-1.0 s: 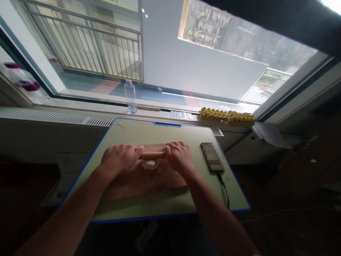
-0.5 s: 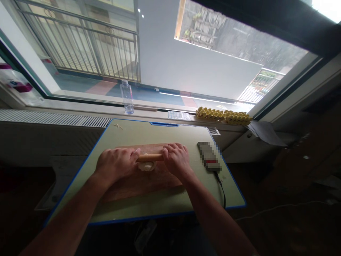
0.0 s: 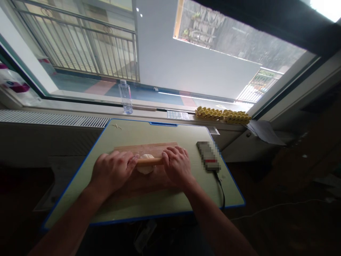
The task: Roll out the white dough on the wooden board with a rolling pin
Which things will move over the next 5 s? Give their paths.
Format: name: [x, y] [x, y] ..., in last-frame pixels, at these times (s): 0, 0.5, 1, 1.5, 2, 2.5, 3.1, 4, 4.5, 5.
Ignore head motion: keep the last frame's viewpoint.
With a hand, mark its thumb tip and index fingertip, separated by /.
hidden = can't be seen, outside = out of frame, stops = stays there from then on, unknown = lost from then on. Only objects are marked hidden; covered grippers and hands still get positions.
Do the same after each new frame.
left hand: [137, 157]/[130, 162] [137, 165]/[131, 168] [137, 151]/[136, 151] [131, 144]/[124, 155] [128, 147]/[133, 142] [133, 150]/[135, 144] [132, 153]/[134, 148] [131, 157]/[133, 152] [132, 151]/[136, 147] [134, 145]/[136, 142]
right hand: [164, 153]/[162, 154] [164, 160]/[162, 158] [164, 148]/[162, 151] [165, 148]/[163, 145] [164, 147]/[164, 144] [165, 151]/[165, 148] [165, 153]/[165, 152] [165, 157]/[165, 154] [164, 150]/[165, 147] [164, 146]/[163, 141]

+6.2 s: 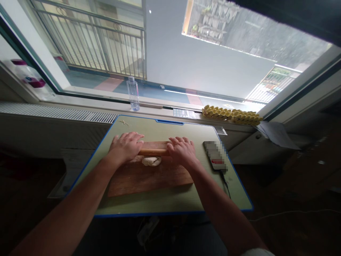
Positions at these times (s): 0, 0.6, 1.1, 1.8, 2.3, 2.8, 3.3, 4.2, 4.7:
wooden rolling pin: [155, 152] [155, 156] [155, 160] [155, 163] [154, 166] [154, 164] [154, 158] [156, 157] [156, 161]
left hand: [141, 141]/[143, 136] [140, 145]/[141, 140] [139, 150]/[141, 145] [139, 155]/[140, 148] [138, 160]/[141, 152] [137, 158]/[141, 147] [138, 150]/[141, 142] [141, 147]/[144, 142] [143, 151]/[148, 144]
right hand: [170, 143]/[169, 139] [170, 148]/[170, 146] [170, 153]/[171, 149] [170, 157]/[171, 151] [171, 161]/[173, 151] [169, 158]/[176, 145] [167, 149]/[173, 140] [169, 146]/[172, 140] [171, 150]/[174, 142]

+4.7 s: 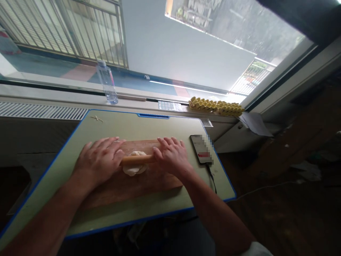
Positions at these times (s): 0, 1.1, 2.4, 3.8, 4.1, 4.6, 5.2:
wooden rolling pin: [138, 160] [141, 160] [140, 150] [141, 158] [142, 160] [142, 163] [142, 167]
left hand: [122, 151]/[128, 141] [121, 153]/[125, 143] [127, 140]/[130, 134] [123, 149]/[126, 143] [124, 152]/[126, 145] [125, 157]/[126, 148] [123, 163]/[126, 153]
right hand: [155, 146]/[158, 138] [159, 150]/[161, 142] [155, 136]/[158, 130] [158, 147]/[159, 141] [158, 149]/[160, 143] [158, 154]/[160, 146] [158, 159]/[161, 150]

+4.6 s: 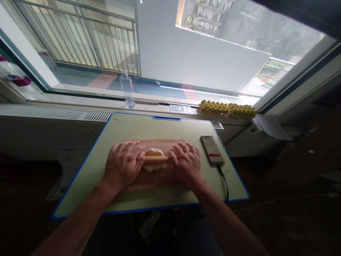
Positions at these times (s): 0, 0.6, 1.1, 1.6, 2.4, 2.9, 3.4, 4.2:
wooden rolling pin: [158, 160] [157, 163] [157, 166] [157, 165] [156, 156] [155, 151] [154, 148] [155, 145]
white dough: [155, 159] [154, 160] [154, 160] [154, 159] [154, 153] stops
left hand: [144, 153]/[144, 147] [143, 158]/[144, 150] [142, 164]/[145, 152] [142, 162]/[144, 150] [143, 151]/[145, 144] [143, 146]/[144, 139] [143, 140]/[143, 133] [143, 141]/[143, 135]
right hand: [172, 152]/[173, 146] [172, 157]/[174, 149] [173, 161]/[175, 152] [172, 160]/[175, 152] [168, 149]/[170, 143] [167, 141]/[167, 138] [165, 138]/[167, 132] [165, 134]/[169, 135]

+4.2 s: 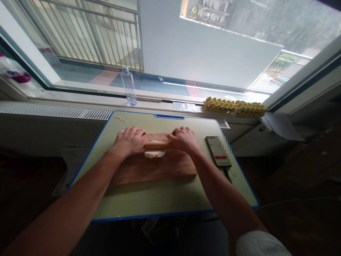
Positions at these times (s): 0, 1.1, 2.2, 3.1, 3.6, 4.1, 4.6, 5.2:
wooden rolling pin: [157, 146] [157, 159] [158, 150] [158, 159] [158, 163] [158, 168] [157, 173] [158, 168]
white dough: [155, 153] [155, 162] [155, 159] [155, 162] stops
left hand: [145, 141]/[144, 135] [144, 149]/[146, 142] [145, 138]/[145, 140] [144, 149]/[146, 144] [144, 155]/[146, 148] [144, 163]/[146, 153] [142, 173]/[145, 156] [144, 164]/[146, 152]
right hand: [168, 134]/[172, 135] [173, 147]/[174, 144] [170, 140]/[174, 135] [172, 149]/[174, 149] [172, 155]/[174, 154] [172, 162]/[176, 153] [174, 172]/[177, 159] [171, 164]/[176, 154]

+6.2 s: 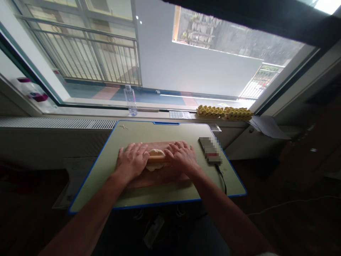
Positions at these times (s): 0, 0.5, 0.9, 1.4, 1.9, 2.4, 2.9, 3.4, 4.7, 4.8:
wooden rolling pin: [157, 159] [157, 155] [157, 154] [158, 152] [158, 150] [158, 150] [158, 150] [158, 151] [158, 156] [158, 157]
left hand: [146, 152]/[148, 147] [149, 146]/[149, 142] [148, 144]/[149, 140] [148, 142]/[150, 138] [148, 140]/[149, 137] [148, 139]/[150, 136] [148, 140]/[151, 136] [148, 142]/[149, 137] [146, 148]/[148, 146] [146, 150]/[147, 147]
right hand: [166, 150]/[168, 147] [165, 146]/[169, 141] [166, 142]/[170, 138] [166, 140]/[170, 137] [167, 138]/[171, 135] [167, 137]/[172, 134] [168, 138]/[172, 135] [168, 140]/[170, 138] [170, 149]/[170, 146] [170, 150]/[171, 148]

